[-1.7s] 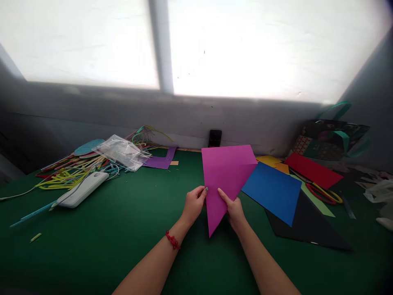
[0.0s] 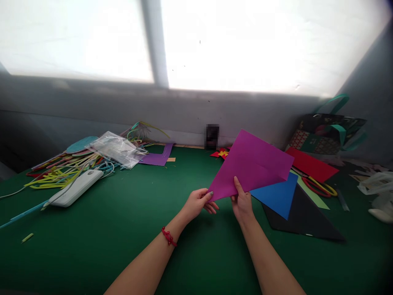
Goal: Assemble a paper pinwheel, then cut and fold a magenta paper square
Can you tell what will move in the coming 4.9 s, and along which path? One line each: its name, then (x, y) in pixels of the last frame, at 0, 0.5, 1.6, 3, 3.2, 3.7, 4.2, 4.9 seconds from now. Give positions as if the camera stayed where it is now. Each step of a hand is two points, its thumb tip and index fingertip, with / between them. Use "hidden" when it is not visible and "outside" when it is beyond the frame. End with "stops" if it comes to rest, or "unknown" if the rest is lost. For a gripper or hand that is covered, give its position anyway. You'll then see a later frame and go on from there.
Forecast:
magenta paper sheet: (251, 166) (243, 166) (212, 177) (231, 167) (232, 167) (245, 163) (253, 169) (241, 171)
left hand: (214, 192)/(215, 198) (212, 190)/(214, 195) (195, 178)/(200, 174) (209, 187)/(215, 188) (210, 187)/(215, 188) (214, 191)/(221, 196) (217, 196)/(223, 199) (216, 193)/(224, 194)
right hand: (235, 180)/(235, 183) (229, 182)/(230, 186) (214, 189)/(215, 195) (227, 182)/(229, 190) (227, 182)/(229, 190) (231, 181)/(230, 184) (239, 179)/(242, 187) (233, 180)/(237, 192)

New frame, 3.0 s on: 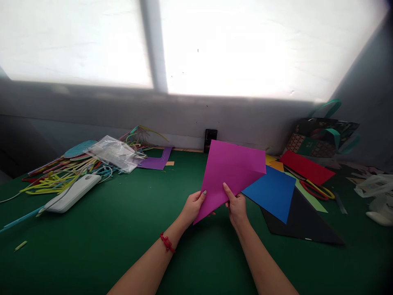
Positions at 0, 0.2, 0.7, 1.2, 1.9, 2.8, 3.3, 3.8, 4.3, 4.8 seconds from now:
magenta paper sheet: (229, 171) (229, 171) (242, 167) (250, 172) (239, 175) (239, 174) (233, 175) (230, 174) (224, 176) (245, 169)
left hand: (208, 191)/(213, 192) (208, 191)/(213, 192) (212, 196)/(219, 200) (216, 200)/(222, 204) (214, 197)/(222, 198) (219, 198)/(223, 210) (219, 201)/(223, 212) (218, 199)/(225, 217) (219, 202)/(221, 216) (204, 189)/(209, 192)
right hand: (225, 186)/(227, 194) (225, 186)/(228, 194) (229, 185)/(228, 188) (237, 182)/(240, 191) (231, 184)/(235, 195) (231, 184)/(234, 196) (227, 186)/(232, 199) (223, 186)/(228, 202) (218, 189)/(225, 209) (235, 183)/(237, 187)

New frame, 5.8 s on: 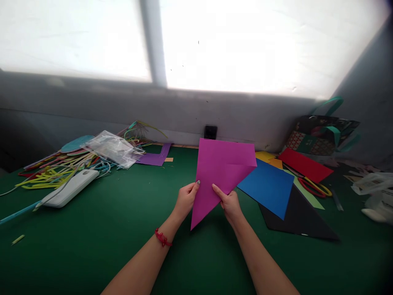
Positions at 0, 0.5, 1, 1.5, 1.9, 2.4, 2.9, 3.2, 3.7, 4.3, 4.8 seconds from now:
magenta paper sheet: (219, 171) (238, 165) (246, 164) (244, 165) (248, 165) (250, 165) (247, 164) (245, 165) (243, 165) (245, 165) (249, 164)
left hand: (200, 183)/(204, 191) (211, 191)/(214, 199) (213, 195)/(212, 188) (213, 197)/(207, 180) (215, 198)/(211, 179) (215, 197)/(212, 179) (208, 189)/(211, 182) (210, 189)/(215, 194) (211, 192)/(214, 199) (213, 194)/(216, 197) (214, 196)/(207, 178)
right hand: (214, 186)/(217, 194) (228, 181)/(229, 183) (230, 181)/(236, 193) (227, 182)/(231, 190) (230, 181)/(235, 192) (230, 180)/(234, 192) (229, 181)/(233, 191) (231, 180)/(233, 185) (231, 180)/(233, 186) (225, 181)/(227, 184) (218, 185)/(221, 182)

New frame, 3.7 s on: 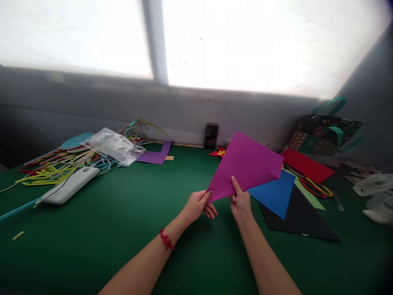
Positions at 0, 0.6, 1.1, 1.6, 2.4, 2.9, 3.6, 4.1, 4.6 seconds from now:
magenta paper sheet: (245, 165) (247, 164) (251, 163) (246, 164) (233, 167) (253, 164) (252, 162) (247, 162) (241, 164)
left hand: (213, 191)/(215, 198) (215, 194)/(217, 196) (216, 195)/(209, 177) (211, 190)/(207, 176) (206, 186)/(208, 179) (217, 195)/(222, 202) (219, 199)/(225, 212) (221, 203)/(231, 218) (215, 193)/(226, 207)
right hand: (233, 179)/(235, 185) (227, 180)/(229, 184) (219, 184)/(222, 181) (217, 185)/(220, 181) (217, 185)/(220, 179) (232, 179)/(235, 175) (232, 180)/(234, 174) (230, 181)/(234, 171) (228, 182)/(228, 175)

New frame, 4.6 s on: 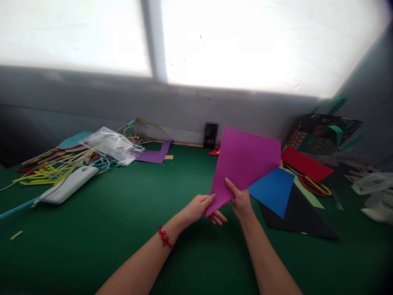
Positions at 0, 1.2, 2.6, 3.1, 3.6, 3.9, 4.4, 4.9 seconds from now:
magenta paper sheet: (241, 163) (248, 161) (200, 170) (204, 169) (205, 173) (207, 174) (210, 174) (212, 177)
left hand: (215, 192)/(225, 206) (219, 202)/(226, 208) (188, 175)/(192, 181) (190, 177)/(195, 181) (194, 177)/(197, 183) (193, 177)/(197, 182) (195, 178)/(200, 182) (198, 179)/(201, 184)
right hand: (228, 181)/(228, 174) (230, 179)/(232, 173) (196, 200)/(196, 216) (204, 190)/(203, 206) (209, 187)/(209, 201) (212, 184)/(214, 201) (219, 181)/(220, 197) (229, 177)/(230, 191)

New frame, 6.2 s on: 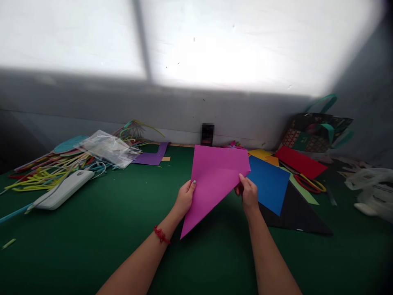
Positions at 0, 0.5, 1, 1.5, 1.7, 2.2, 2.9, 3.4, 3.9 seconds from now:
magenta paper sheet: (212, 179) (217, 180) (216, 180) (214, 181) (212, 185) (206, 193) (204, 192) (204, 190) (210, 173)
left hand: (197, 181)/(201, 184) (199, 182)/(204, 184) (199, 183)/(203, 186) (198, 182)/(202, 185) (194, 178)/(197, 184) (191, 177)/(194, 178) (190, 177)/(192, 179) (189, 176)/(191, 180) (182, 173)/(191, 172)
right hand: (241, 174)/(241, 187) (252, 174)/(245, 188) (255, 174)/(247, 186) (243, 174)/(242, 187) (241, 174)/(240, 188) (242, 175)/(237, 183) (244, 175)/(241, 192) (229, 178)/(231, 194) (236, 176)/(236, 183)

